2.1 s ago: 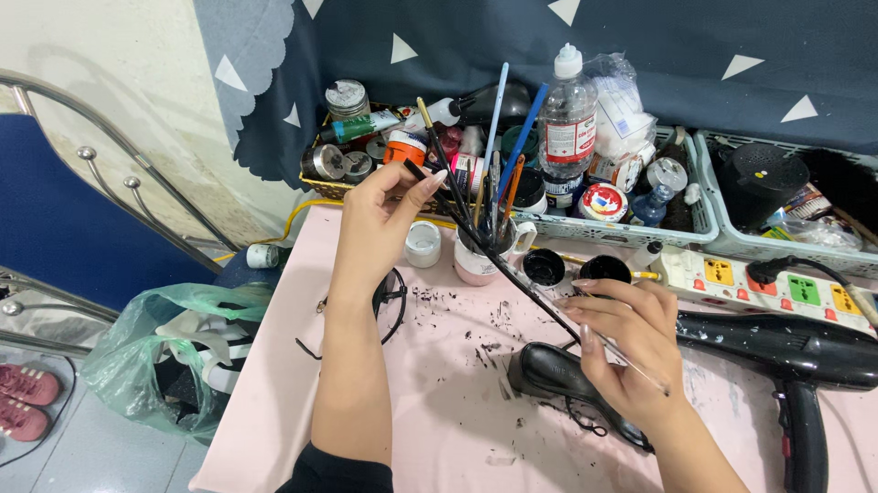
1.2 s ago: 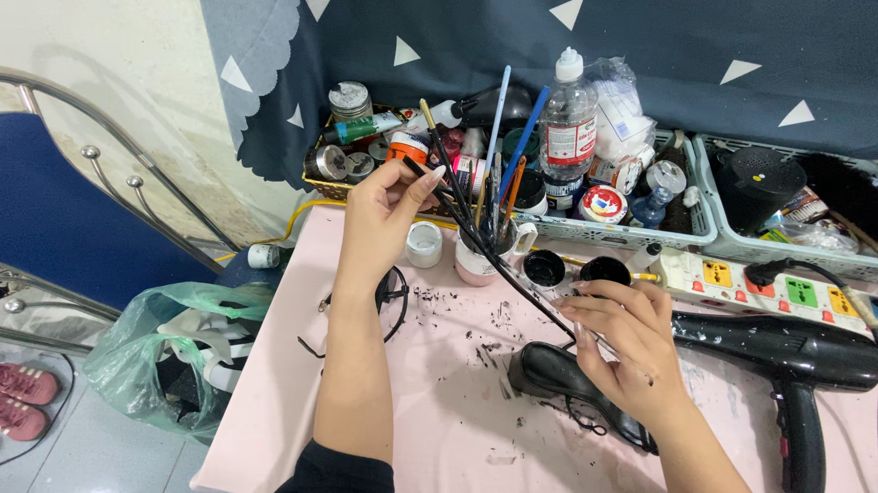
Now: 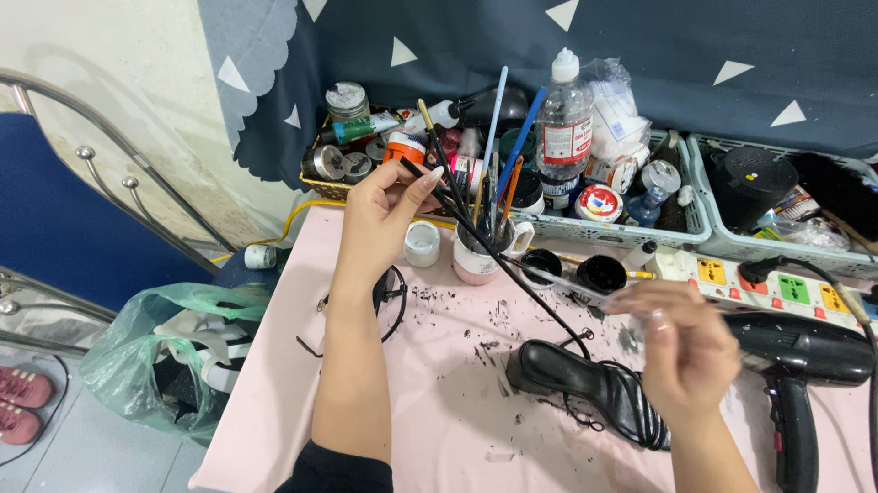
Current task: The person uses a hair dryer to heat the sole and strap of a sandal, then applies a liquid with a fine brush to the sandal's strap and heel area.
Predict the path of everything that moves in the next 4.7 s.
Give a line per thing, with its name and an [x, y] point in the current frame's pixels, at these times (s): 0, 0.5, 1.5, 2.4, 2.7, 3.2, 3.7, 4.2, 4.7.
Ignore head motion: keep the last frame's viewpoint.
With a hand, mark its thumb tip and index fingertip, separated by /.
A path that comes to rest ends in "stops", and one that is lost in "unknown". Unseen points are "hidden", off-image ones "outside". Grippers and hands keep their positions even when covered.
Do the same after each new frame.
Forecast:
black heeled sandal with long strap: [593, 383] [589, 382] [611, 399] [568, 384] [579, 384] [594, 385] [595, 386] [603, 386] [622, 391]
fine clear-handled paintbrush: [590, 293] [596, 330] [547, 351] [560, 351] [552, 347] [625, 276] [619, 273] [755, 357] [789, 402]
left hand: [433, 179]/[426, 192] [370, 286]/[375, 293] [355, 306]/[364, 307] [354, 303]/[365, 304] [354, 303]/[365, 304] [358, 308]/[368, 311] [406, 342]/[418, 342] [535, 440]/[535, 426] [590, 453]/[603, 442]
right hand: [653, 311]/[643, 313] [680, 350]/[667, 356] [562, 358]/[560, 352] [569, 350]/[565, 345] [558, 354]/[555, 348] [601, 270]/[608, 274] [617, 270]/[621, 271] [789, 369]/[771, 375] [823, 424]/[808, 425]

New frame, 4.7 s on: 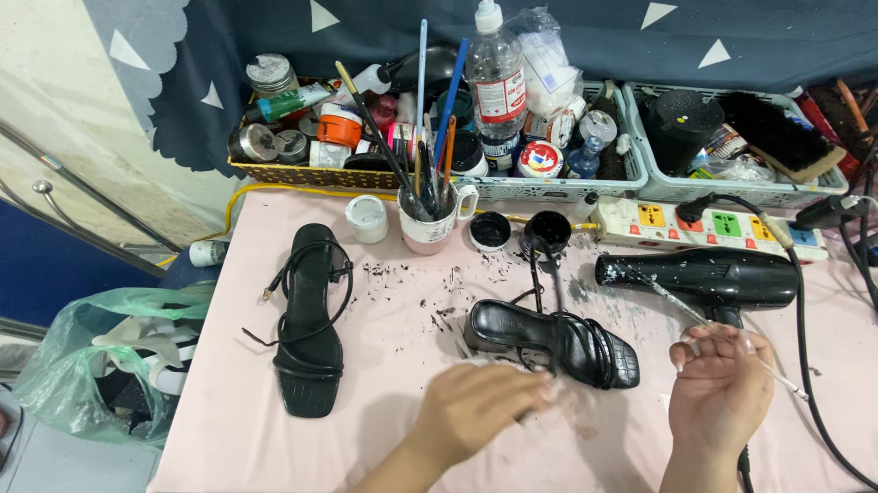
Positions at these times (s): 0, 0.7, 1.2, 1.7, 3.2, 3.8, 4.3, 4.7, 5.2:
black heeled sandal with long strap: [554, 340] [537, 333] [521, 326] [525, 327] [509, 325] [512, 326] [523, 329] [524, 331] [534, 334]
fine clear-handled paintbrush: [713, 330] [608, 338] [548, 310] [547, 309] [520, 291] [523, 293] [549, 313] [547, 315] [573, 333]
left hand: [528, 403]/[538, 390] [322, 184]/[319, 188] [327, 168]/[323, 176] [329, 166]/[325, 172] [333, 165]/[325, 172] [328, 164]/[323, 173] [328, 163]/[323, 164] stops
right hand: [743, 346]/[730, 348] [604, 338]/[618, 336] [538, 310]/[542, 305] [538, 311]/[542, 303] [515, 296]/[516, 286] [514, 301]/[515, 292] [543, 319]/[548, 312] [543, 322]/[547, 316] [563, 333]/[567, 328]

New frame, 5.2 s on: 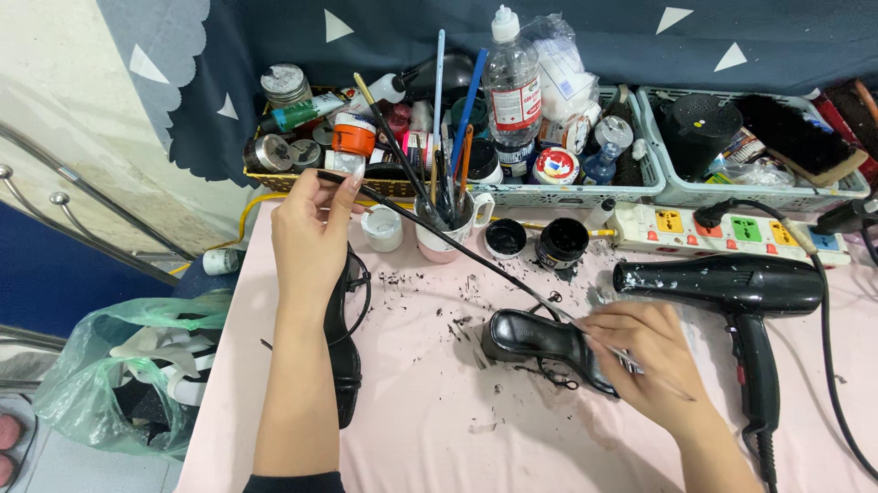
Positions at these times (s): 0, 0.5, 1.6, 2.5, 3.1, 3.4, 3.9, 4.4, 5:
fine clear-handled paintbrush: [604, 344] [625, 326] [607, 331] [625, 339] [594, 334] [598, 341] [603, 345] [629, 357] [628, 360]
right hand: [593, 344]/[598, 339] [609, 315]/[626, 324] [600, 324]/[615, 325] [606, 325]/[621, 333] [588, 329]/[603, 332] [589, 331]/[603, 336] [590, 332]/[605, 339] [611, 340]/[624, 351] [607, 342]/[623, 352]

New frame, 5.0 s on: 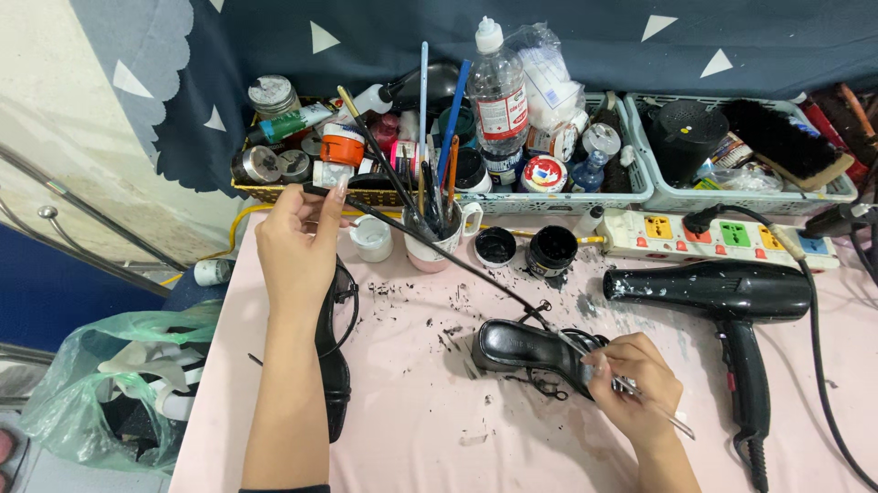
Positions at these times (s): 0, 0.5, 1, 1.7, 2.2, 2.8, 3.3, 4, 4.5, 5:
fine clear-handled paintbrush: [609, 373] [585, 355] [626, 361] [635, 395] [657, 388] [574, 292] [565, 299] hidden hidden hidden
black hair dryer: [722, 293] [722, 293] [722, 293] [722, 293] [722, 293] [722, 293] [719, 291] [599, 210] [486, 203] [490, 201]
left hand: [339, 191]/[333, 196] [343, 190]/[336, 199] [340, 194]/[331, 205] [376, 161]/[354, 184] [384, 155]/[362, 173] [334, 202]/[339, 204] [336, 201]/[323, 218] [313, 264]/[315, 276] [313, 270]/[317, 283] [310, 270]/[316, 282]
right hand: [592, 353]/[608, 362] [580, 348]/[593, 351] [618, 343]/[629, 354] [603, 364]/[617, 371] [633, 355]/[644, 357] [599, 312]/[574, 291] [715, 351]/[734, 357] [620, 309]/[639, 269] [524, 282]/[533, 234] [531, 281]/[540, 231]

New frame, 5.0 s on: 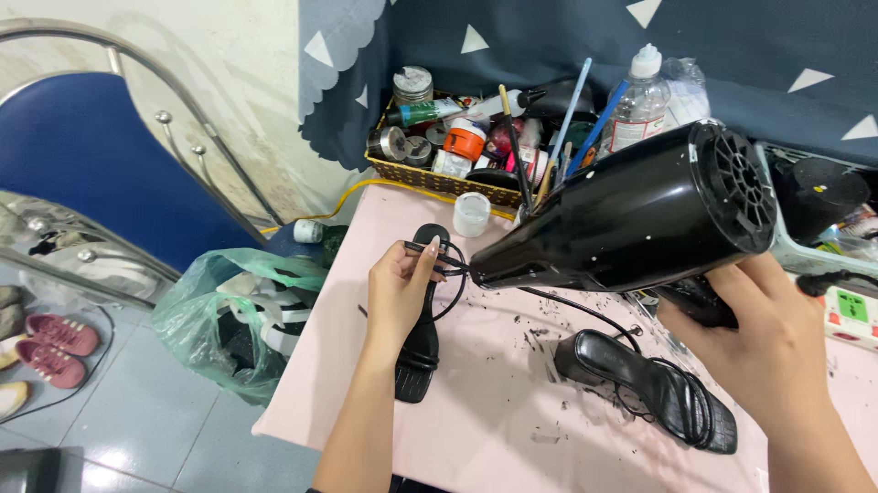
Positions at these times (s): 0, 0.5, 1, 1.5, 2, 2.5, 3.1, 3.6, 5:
black heeled sandal with long strap: [645, 383] [650, 385] [651, 386] [650, 386] [655, 386] [655, 388] [655, 389] [655, 388] [662, 396]
black hair dryer: [645, 219] [694, 236] [655, 219] [637, 214] [688, 214] [678, 240] [674, 237] [723, 250] [794, 270]
right hand: [668, 305]/[696, 258] [719, 323]/[746, 285] [701, 298]/[726, 253] [676, 297]/[698, 244] [725, 303]/[752, 247] [729, 321]/[748, 269] [722, 317]/[741, 267] [767, 331]/[788, 280] [833, 360]/[863, 308]

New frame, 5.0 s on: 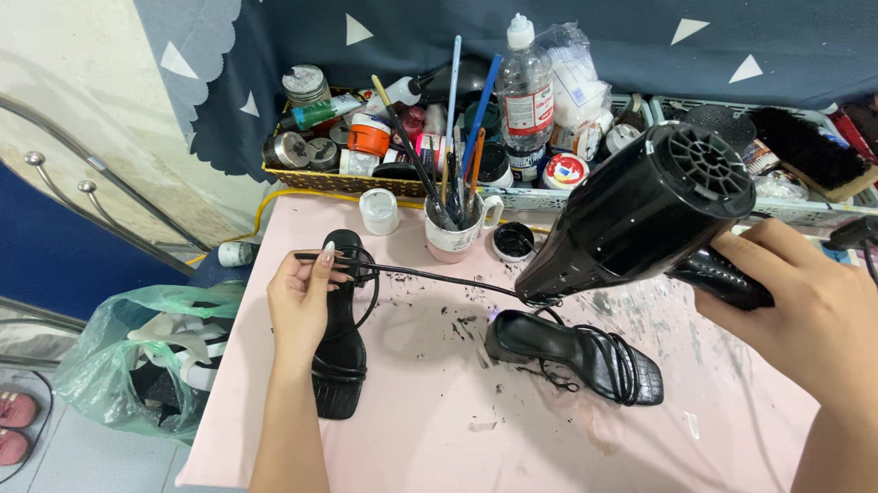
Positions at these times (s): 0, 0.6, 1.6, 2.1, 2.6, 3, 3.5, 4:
black heeled sandal with long strap: [575, 353] [575, 355] [562, 349] stops
black hair dryer: [639, 214] [657, 213] [531, 194] [539, 195] [520, 195] [537, 197] [599, 216] [638, 222]
left hand: [329, 255]/[332, 258] [328, 258]/[331, 264] [346, 261]/[346, 267] [342, 260]/[344, 264] [343, 259]/[345, 264] [341, 258]/[343, 264] [328, 258]/[330, 268] [325, 259]/[326, 267]
right hand: [699, 291]/[714, 237] [712, 292]/[728, 240] [575, 266]/[585, 216] [589, 267]/[602, 224] [564, 269]/[571, 219] [585, 270]/[598, 225] [654, 290]/[666, 239] [686, 296]/[698, 240]

